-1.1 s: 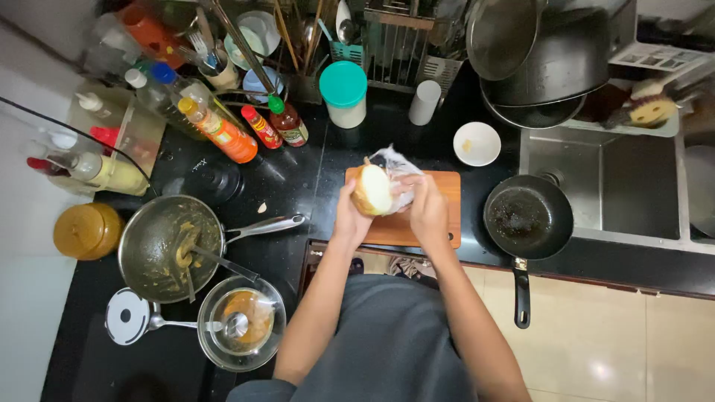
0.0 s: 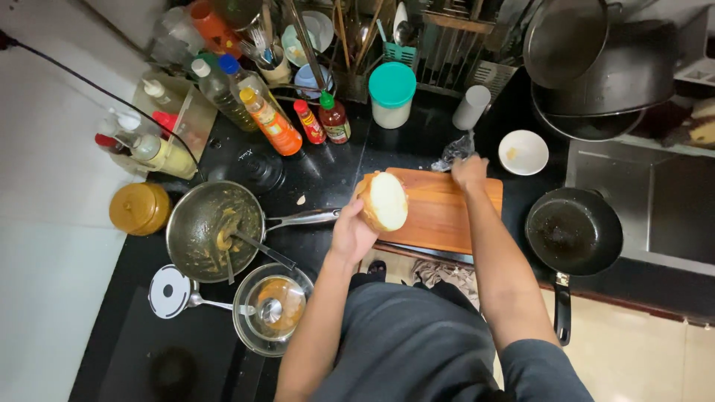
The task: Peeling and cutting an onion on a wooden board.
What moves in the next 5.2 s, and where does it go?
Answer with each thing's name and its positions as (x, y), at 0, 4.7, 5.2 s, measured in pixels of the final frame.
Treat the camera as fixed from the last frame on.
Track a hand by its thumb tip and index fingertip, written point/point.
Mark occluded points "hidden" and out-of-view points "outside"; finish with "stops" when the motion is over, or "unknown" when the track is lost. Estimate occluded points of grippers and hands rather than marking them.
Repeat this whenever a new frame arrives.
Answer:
left hand: (359, 199)/(379, 174) (360, 192)/(362, 173) (364, 195)/(362, 174)

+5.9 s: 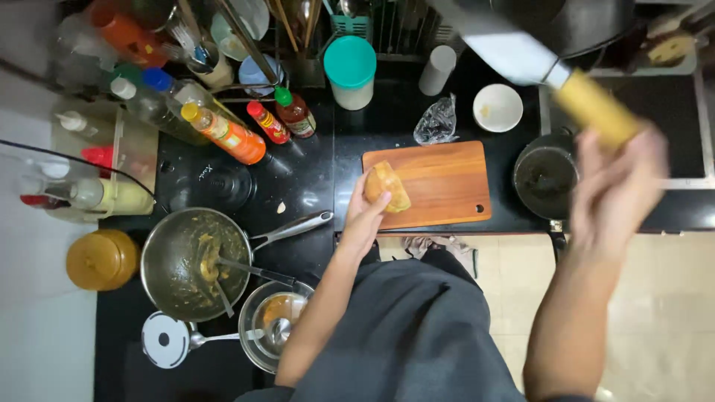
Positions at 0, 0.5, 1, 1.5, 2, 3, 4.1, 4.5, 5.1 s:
large onion piece: (387, 188) (414, 193) (434, 178) (434, 175) (428, 168) (435, 181) stops
knife with wooden handle: (542, 69) (502, 210) (481, 200) (468, 204) (477, 203) (458, 203) (465, 206) (466, 210) (454, 200)
left hand: (389, 195)/(378, 168) (424, 206)/(410, 175) (436, 193)/(435, 161) (435, 187)/(431, 158) (432, 174)/(420, 155) (436, 191)/(435, 164) stops
right hand: (644, 134)/(624, 126) (489, 285)/(482, 261) (482, 247)/(474, 239) (474, 245)/(466, 241) (480, 249)/(473, 241) (465, 246)/(455, 243) (470, 237)/(465, 245) (471, 236)/(465, 247) (459, 227)/(453, 238)

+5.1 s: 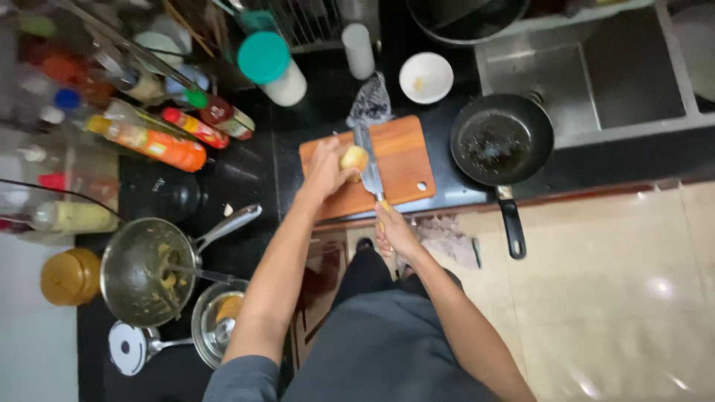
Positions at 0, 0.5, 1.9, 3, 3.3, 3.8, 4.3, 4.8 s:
large onion piece: (353, 162) (352, 152) (356, 153) (359, 151) (361, 149) (362, 153) (366, 142) (369, 146)
left hand: (357, 170)/(354, 144) (354, 167)/(351, 139) (361, 167)/(351, 145) (365, 157)/(346, 148) (367, 157)/(348, 147) (368, 154)/(351, 140) (371, 149)/(353, 138) (375, 150)/(360, 135)

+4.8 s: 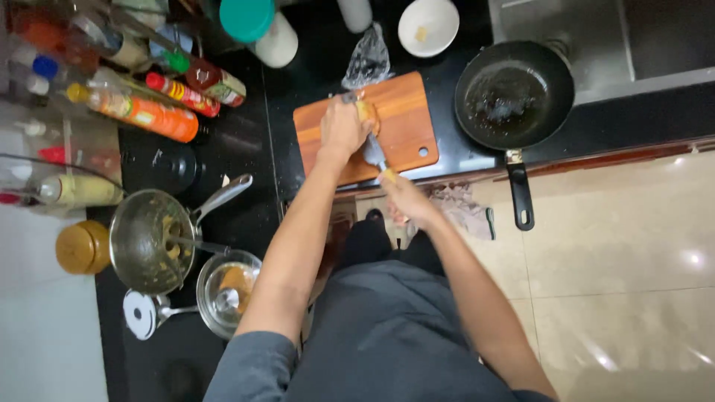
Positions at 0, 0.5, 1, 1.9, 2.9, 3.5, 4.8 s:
large onion piece: (364, 116) (363, 120) (358, 144) (359, 158) (365, 154) (369, 150) (371, 142)
knife with wooden handle: (374, 153) (353, 163) (382, 170) (364, 190) (365, 182) (365, 174) (438, 160)
left hand: (370, 120)/(354, 104) (370, 121)/(351, 115) (349, 152)/(363, 121) (357, 172)/(353, 141) (367, 166)/(354, 137) (374, 143)/(348, 130) (348, 146)/(316, 148)
right hand: (378, 174)/(381, 189) (342, 184)/(342, 188) (396, 181)/(405, 199) (368, 215)/(366, 232) (361, 208)/(361, 222) (351, 200)/(348, 209) (431, 193)/(427, 212)

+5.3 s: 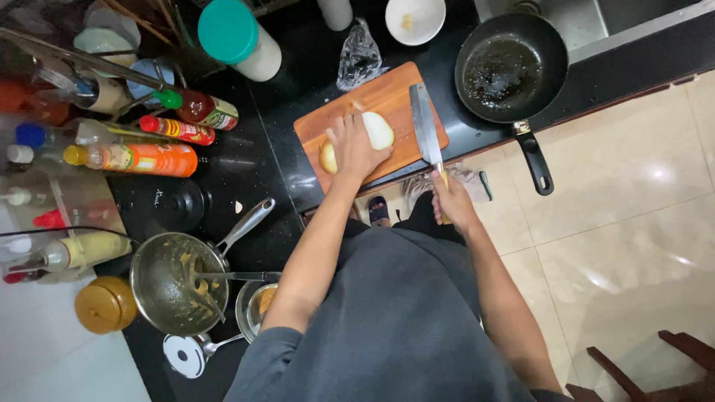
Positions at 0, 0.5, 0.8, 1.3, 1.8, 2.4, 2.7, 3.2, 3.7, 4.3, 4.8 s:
large onion piece: (375, 132) (349, 142) (338, 159) (312, 180) (286, 189) (293, 189) (294, 190) (291, 179) (291, 167) (270, 171) (276, 169)
rounded onion end piece: (328, 156) (328, 156) (328, 156) (328, 156) (298, 153) (307, 154) (305, 158) (316, 151) (324, 156) (335, 113) (307, 124)
knife with wooden handle: (429, 145) (423, 132) (429, 114) (410, 105) (351, 122) stops
left hand: (389, 151)/(361, 113) (359, 155)/(337, 123) (356, 178)/(318, 145) (332, 191)/(290, 179) (303, 197)/(258, 176) (296, 201)/(287, 178) (289, 196)/(291, 180) (291, 186)/(285, 173) (279, 185)/(286, 151) (250, 187)/(280, 161) (291, 188)/(255, 154)
right hand: (436, 174)/(434, 192) (436, 160)/(440, 180) (441, 151)/(444, 159) (434, 154)/(454, 137) (313, 175)/(306, 127) (312, 169)/(317, 130) (316, 176)/(308, 140) (318, 150)/(320, 148) (347, 138)/(328, 139) (331, 115)/(345, 106) (312, 139)/(314, 121)

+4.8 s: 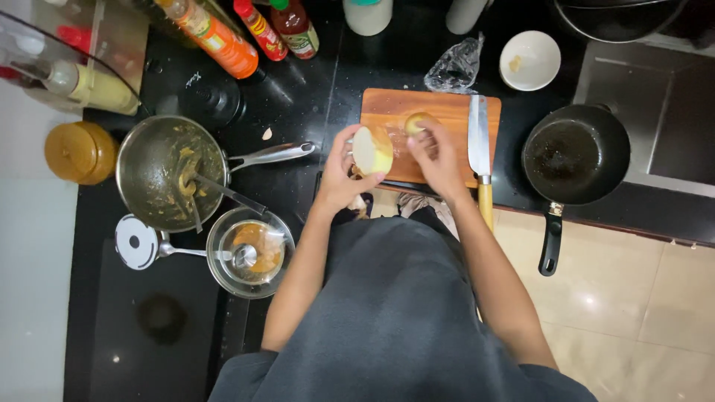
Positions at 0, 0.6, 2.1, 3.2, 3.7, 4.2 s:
large onion piece: (372, 151) (384, 151) (385, 178) (400, 200) (388, 179) (365, 167)
rounded onion end piece: (418, 126) (431, 133) stops
clear plastic wrap: (455, 67) (455, 67) (404, 182) (415, 184) (411, 189) (398, 155)
left hand: (382, 176)/(362, 128) (397, 173)/(376, 126) (371, 192)/(388, 156) (394, 232)/(409, 171) (389, 210)/(391, 154) (369, 197)/(371, 141)
right hand: (412, 140)/(419, 125) (457, 165)/(464, 163) (429, 182)/(430, 173) (421, 175)/(419, 173) (416, 179)/(413, 166) (414, 144)/(408, 139)

